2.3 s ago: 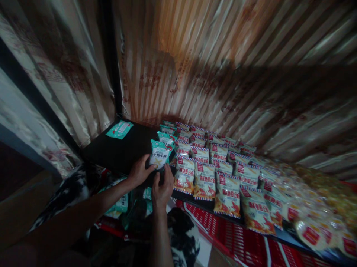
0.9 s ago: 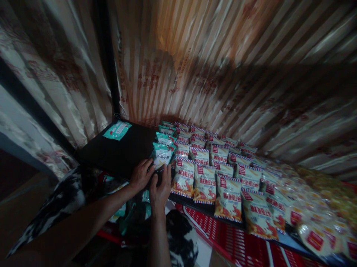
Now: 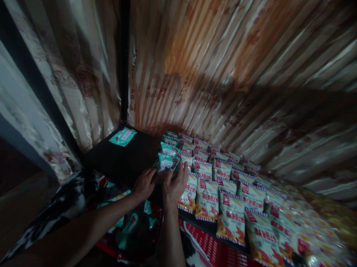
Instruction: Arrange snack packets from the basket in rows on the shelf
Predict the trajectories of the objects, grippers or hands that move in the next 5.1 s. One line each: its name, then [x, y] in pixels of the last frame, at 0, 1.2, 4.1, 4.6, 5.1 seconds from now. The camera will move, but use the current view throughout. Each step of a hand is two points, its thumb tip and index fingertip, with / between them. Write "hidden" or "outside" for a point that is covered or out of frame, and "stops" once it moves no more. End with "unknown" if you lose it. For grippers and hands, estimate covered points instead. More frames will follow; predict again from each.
left hand: [157, 177]/[158, 171] [158, 168]/[157, 163] unknown
right hand: [172, 170]/[180, 161] [170, 170]/[176, 161] [166, 166]/[173, 159] [164, 166]/[171, 158] [169, 170]/[180, 162]

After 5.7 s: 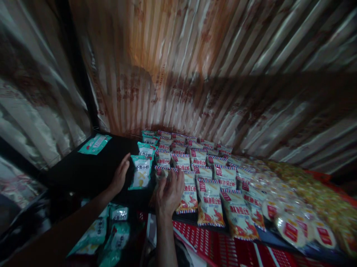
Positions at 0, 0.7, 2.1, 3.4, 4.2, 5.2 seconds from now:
left hand: [127, 161]/[130, 155] [140, 171]/[135, 159] [139, 171]/[136, 162] [140, 171]/[135, 156] [141, 176]/[136, 159] [166, 210]/[176, 202]
right hand: [166, 178]/[172, 169] [160, 179]/[167, 169] [163, 172]/[166, 166] [156, 173]/[163, 164] [160, 179]/[169, 169] [187, 189]/[190, 183]

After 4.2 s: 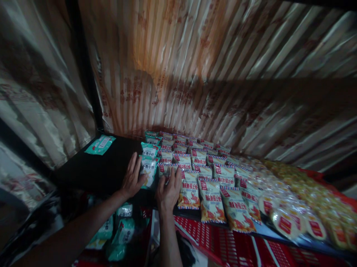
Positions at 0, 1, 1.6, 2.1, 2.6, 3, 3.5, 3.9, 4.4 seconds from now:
left hand: [147, 175]/[142, 158] [170, 205]/[180, 198] [172, 202]/[182, 195] [175, 205]/[185, 193] [172, 202]/[180, 188] [172, 199]/[180, 186] [170, 198]/[179, 187] [170, 199]/[182, 184] [172, 200]/[181, 188]
right hand: [164, 177]/[172, 168] [190, 186]/[192, 180] [190, 191]/[189, 185] [187, 190]/[187, 185] [184, 189]/[187, 184] [181, 185]/[190, 179] [186, 182]/[194, 177] [183, 182]/[197, 177] [177, 194]/[191, 187]

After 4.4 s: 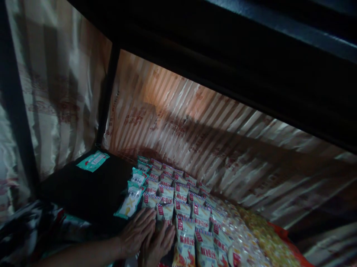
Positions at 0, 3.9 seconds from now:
left hand: [148, 235]/[159, 223] [75, 240]/[83, 224]
right hand: [154, 229]/[167, 223] [104, 246]/[114, 240]

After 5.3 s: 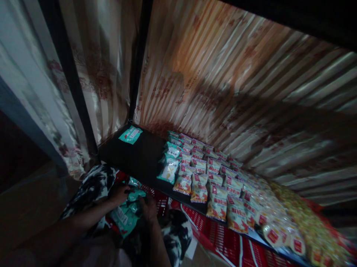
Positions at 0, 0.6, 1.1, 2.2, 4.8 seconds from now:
left hand: [128, 194]/[131, 192] [129, 185]/[130, 182] [135, 180]/[136, 181] [140, 185]/[138, 185] [129, 198]/[133, 192]
right hand: [141, 196]/[142, 195] [141, 202]/[141, 199] [142, 195]/[140, 194] [141, 195]/[142, 189] [143, 198]/[147, 189]

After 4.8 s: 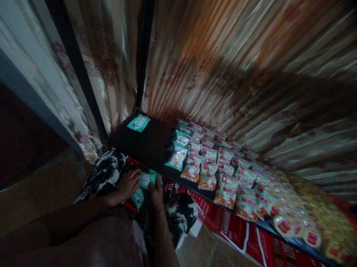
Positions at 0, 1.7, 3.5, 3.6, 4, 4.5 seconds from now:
teal snack packet: [139, 193] [134, 183] [139, 172] [139, 171] [143, 168] [146, 167]
right hand: [151, 182]/[155, 175] [141, 177]/[143, 173] [138, 179]/[139, 171] [139, 178]/[142, 170] [141, 178]/[147, 169] [146, 175]/[152, 167]

